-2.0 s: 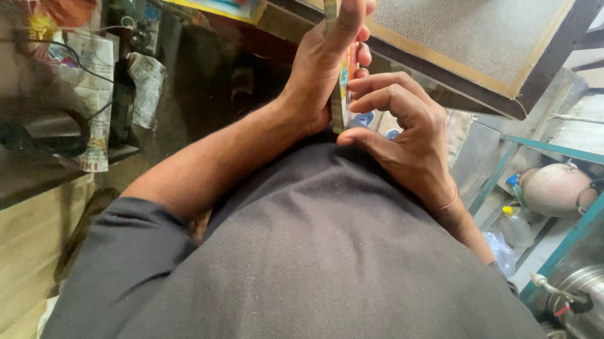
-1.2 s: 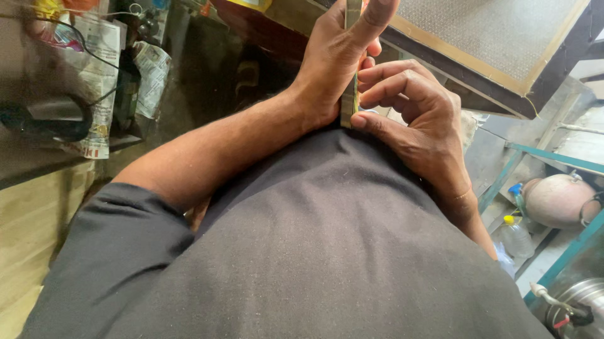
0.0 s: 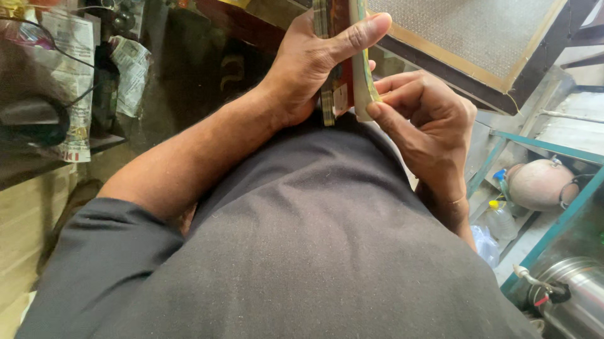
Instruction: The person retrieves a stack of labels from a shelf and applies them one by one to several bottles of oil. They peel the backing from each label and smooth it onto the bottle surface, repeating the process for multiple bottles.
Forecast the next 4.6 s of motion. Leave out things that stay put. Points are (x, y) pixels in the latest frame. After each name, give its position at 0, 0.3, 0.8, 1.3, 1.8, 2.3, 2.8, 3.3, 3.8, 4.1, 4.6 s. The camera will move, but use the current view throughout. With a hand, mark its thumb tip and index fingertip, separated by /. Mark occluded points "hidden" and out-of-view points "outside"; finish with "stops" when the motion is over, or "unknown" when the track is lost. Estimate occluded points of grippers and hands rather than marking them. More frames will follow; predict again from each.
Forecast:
thick stack of orange labels: (330, 61) (329, 62) (328, 61) (329, 63) (330, 62) (329, 65) (326, 68) (324, 68) (328, 68) (328, 64) (310, 28)
thin stack of orange labels: (362, 61) (369, 62) (372, 58) (375, 60) (379, 60) (377, 62) (375, 64) (372, 64) (374, 65) (365, 55) (403, 6)
left hand: (373, 30)/(367, 40) (369, 26)/(374, 30) (370, 31)/(376, 31) (371, 34)/(377, 34) (367, 30)/(378, 30) (361, 27)/(383, 30) (356, 29)/(376, 34) (352, 30)/(372, 31) (357, 33)/(373, 37) (353, 28)/(364, 26) (329, 2)/outside
right hand: (371, 101)/(379, 103) (380, 98)/(376, 87) (370, 105)/(379, 104) (364, 99)/(371, 82) (372, 97)/(379, 99) (359, 110)/(369, 101) (351, 108)/(365, 97) (356, 111)/(362, 100) (350, 111)/(358, 98) (352, 103)/(363, 97) outside

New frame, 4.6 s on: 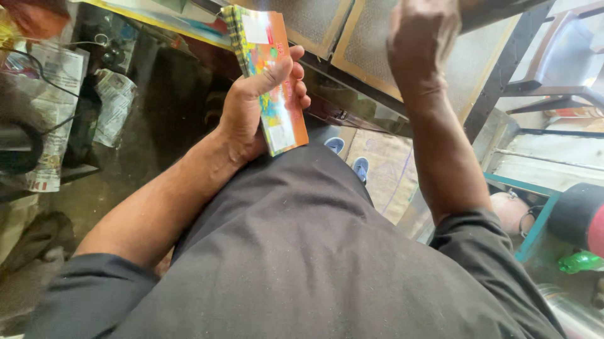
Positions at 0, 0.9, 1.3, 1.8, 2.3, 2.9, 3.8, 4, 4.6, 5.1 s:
thick stack of orange labels: (267, 81) (291, 84) (274, 90) (189, 76) (141, 9) outside outside stops
thin stack of orange labels: (358, 77) (418, 39) stops
red rubber band: hidden (346, 83) (341, 74) (250, 45) (153, 15) outside outside outside hidden hidden
orange oil label: hidden hidden hidden hidden hidden hidden (427, 14) (458, 42) (384, 108) (350, 119)
left hand: (284, 60)/(301, 50) (287, 98)/(331, 77) (273, 126)/(323, 95) (223, 128)/(269, 107) outside/(170, 3) outside (167, 40)/(151, 37) (271, 87)/(269, 85) (382, 115)/(380, 107) (365, 137)/(345, 106)
right hand: (405, 1)/outside (368, 74)/(359, 84) (358, 73)/(367, 30) (227, 73)/(188, 11) (190, 38)/(186, 39) (364, 49)/(369, 53) (434, 29)/(436, 41) (456, 70)/(446, 77) (425, 104)/(444, 89) (354, 138)/(349, 115)

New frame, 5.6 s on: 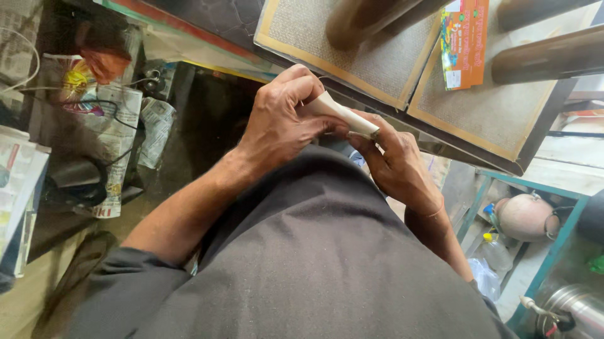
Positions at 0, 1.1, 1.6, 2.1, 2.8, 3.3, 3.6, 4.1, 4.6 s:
orange oil label: (342, 115) (254, 87) (274, 66) (269, 52) (280, 83) (261, 91) (265, 94) (337, 95) (331, 103)
white backing paper: hidden hidden (300, 44) (388, 38) (257, 72) (240, 73) (233, 76) (158, 16) outside
left hand: (345, 125)/(321, 103) (264, 96)/(265, 81) (256, 82)/(249, 77) (243, 69)/(237, 67) (256, 78)/(240, 59) (253, 72)/(249, 46) (253, 66)/(251, 63) (149, 3)/(133, 1) outside
right hand: (350, 137)/(349, 107) (276, 94)/(271, 91) (333, 66)/(319, 71) (416, 59)/(410, 70) (314, 74)/(314, 62) (290, 107)/(294, 103) (296, 110)/(300, 104) (349, 115)/(357, 120) (349, 109)/(361, 111)

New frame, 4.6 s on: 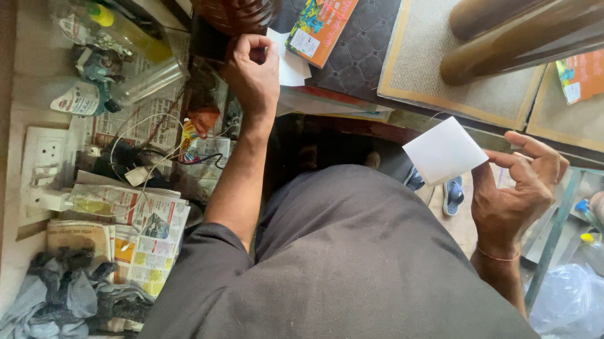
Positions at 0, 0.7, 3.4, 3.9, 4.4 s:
orange oil label: (444, 151) (522, 159) (484, 109) (490, 87) (452, 94)
white backing paper: (289, 59) (299, 93) stops
bottle of oil: (524, 45) (524, 45) (524, 45) (524, 45) (500, 85)
left hand: (275, 41)/(268, 44) (436, 146)/(438, 138) (427, 59)/(413, 61) (448, 115)/(459, 102) (447, 109)/(463, 53)
right hand: (468, 157)/(481, 157) (475, 169)/(475, 160) (541, 142)/(546, 153) (469, 128)/(485, 121) (470, 110)/(506, 84)

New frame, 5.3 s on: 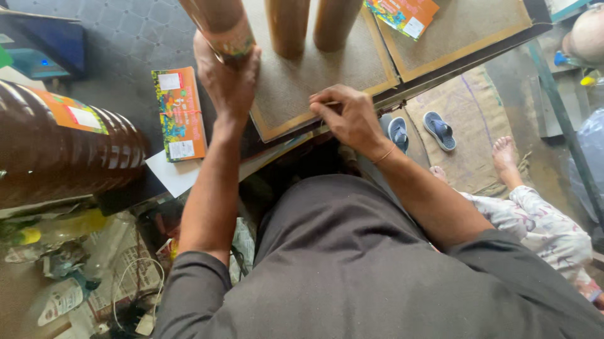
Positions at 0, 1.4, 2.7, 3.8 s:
orange oil label: hidden (367, 90) (325, 117) (281, 128)
left hand: (256, 49)/(210, 22) (367, 101)/(367, 94) (340, 106)/(318, 110) (289, 135)/(280, 116)
right hand: (316, 101)/(317, 92) (400, 59)/(402, 43) (349, 125)/(341, 118) (301, 104)/(298, 110)

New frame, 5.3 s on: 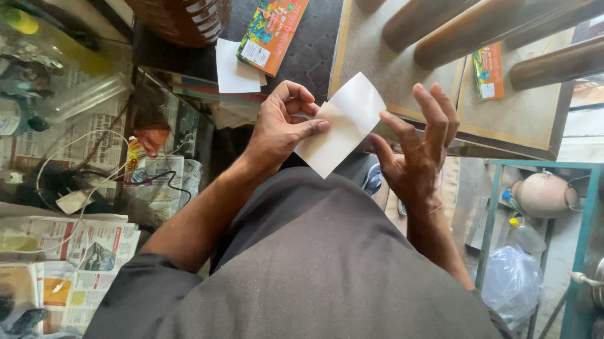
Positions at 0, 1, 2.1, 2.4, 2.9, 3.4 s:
orange oil label: (347, 127) (329, 133) (365, 133) (362, 131) (378, 118) (407, 132)
white backing paper: (340, 125) (321, 130) (358, 133) (356, 130) (353, 148) (233, 80)
left hand: (326, 124)/(311, 102) (320, 123)/(318, 107) (351, 127)/(342, 113) (350, 125)/(354, 99) (331, 142)/(323, 135) (225, 65)/(214, 58)
right hand: (372, 132)/(383, 119) (351, 140)/(354, 137) (389, 131)/(394, 130) (380, 138)/(385, 138) (400, 130)/(407, 131) (434, 132)/(439, 134)

